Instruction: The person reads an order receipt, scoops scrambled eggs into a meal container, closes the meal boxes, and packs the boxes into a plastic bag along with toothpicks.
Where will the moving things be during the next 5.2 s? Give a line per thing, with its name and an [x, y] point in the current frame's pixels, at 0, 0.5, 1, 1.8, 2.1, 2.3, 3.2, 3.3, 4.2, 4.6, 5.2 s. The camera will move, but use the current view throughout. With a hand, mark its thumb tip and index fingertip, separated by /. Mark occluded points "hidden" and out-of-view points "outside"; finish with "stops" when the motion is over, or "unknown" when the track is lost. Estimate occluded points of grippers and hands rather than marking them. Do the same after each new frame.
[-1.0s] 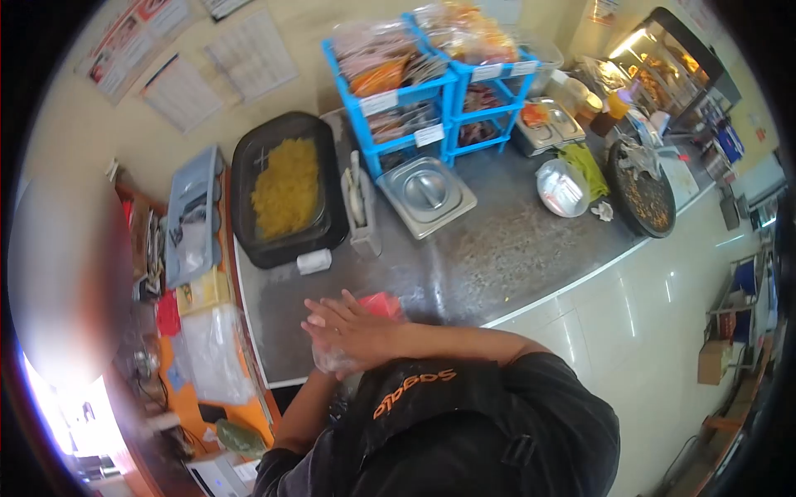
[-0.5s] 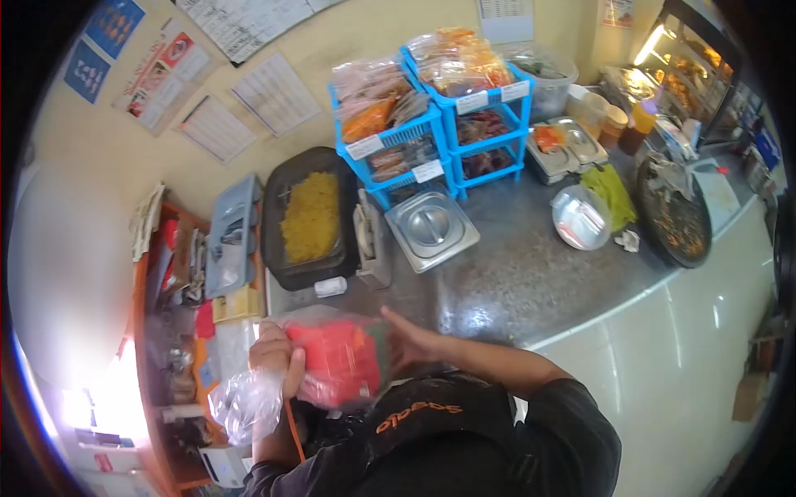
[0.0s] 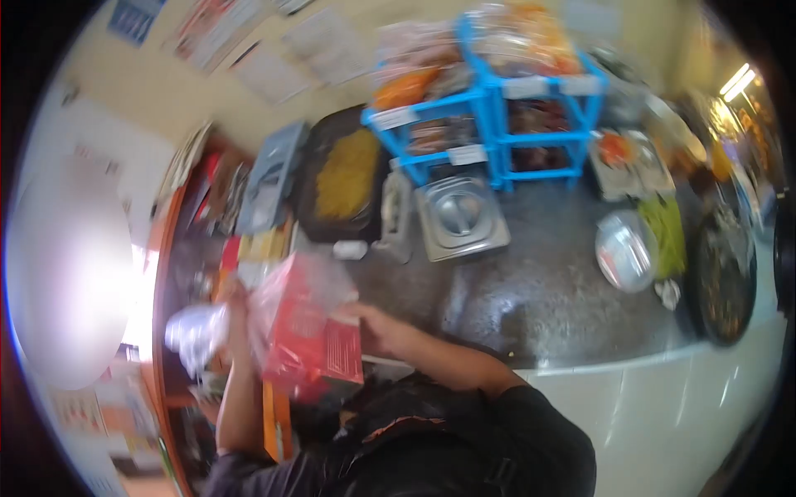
clear plastic bag with red meal boxes: [305, 326] [297, 312] [267, 300] [290, 304] [282, 305] [279, 305] [274, 305] [275, 306] [271, 301] [282, 299] [359, 312]
small clear toothpick packet: hidden hidden hidden hidden hidden hidden hidden hidden [240, 229] [337, 262] [560, 199]
left hand: [246, 289]/[257, 290] [267, 271]/[281, 279] [276, 308]/[276, 288] [292, 317]/[289, 294] [288, 316]/[280, 293] [286, 317]/[278, 294] [280, 319]/[275, 295] [282, 320]/[276, 295] [278, 310]/[276, 294] [286, 305]/[283, 294] [361, 319]/[353, 312]
right hand: [340, 306]/[320, 312] [317, 354]/[299, 358] [262, 338]/[258, 336] [268, 245]/[271, 244] [262, 246]/[265, 244] [259, 244]/[262, 243] [251, 226]/[254, 225] [248, 229]/[251, 227] [243, 227]/[243, 227] [336, 267]/[332, 266] [577, 199]/[579, 202]

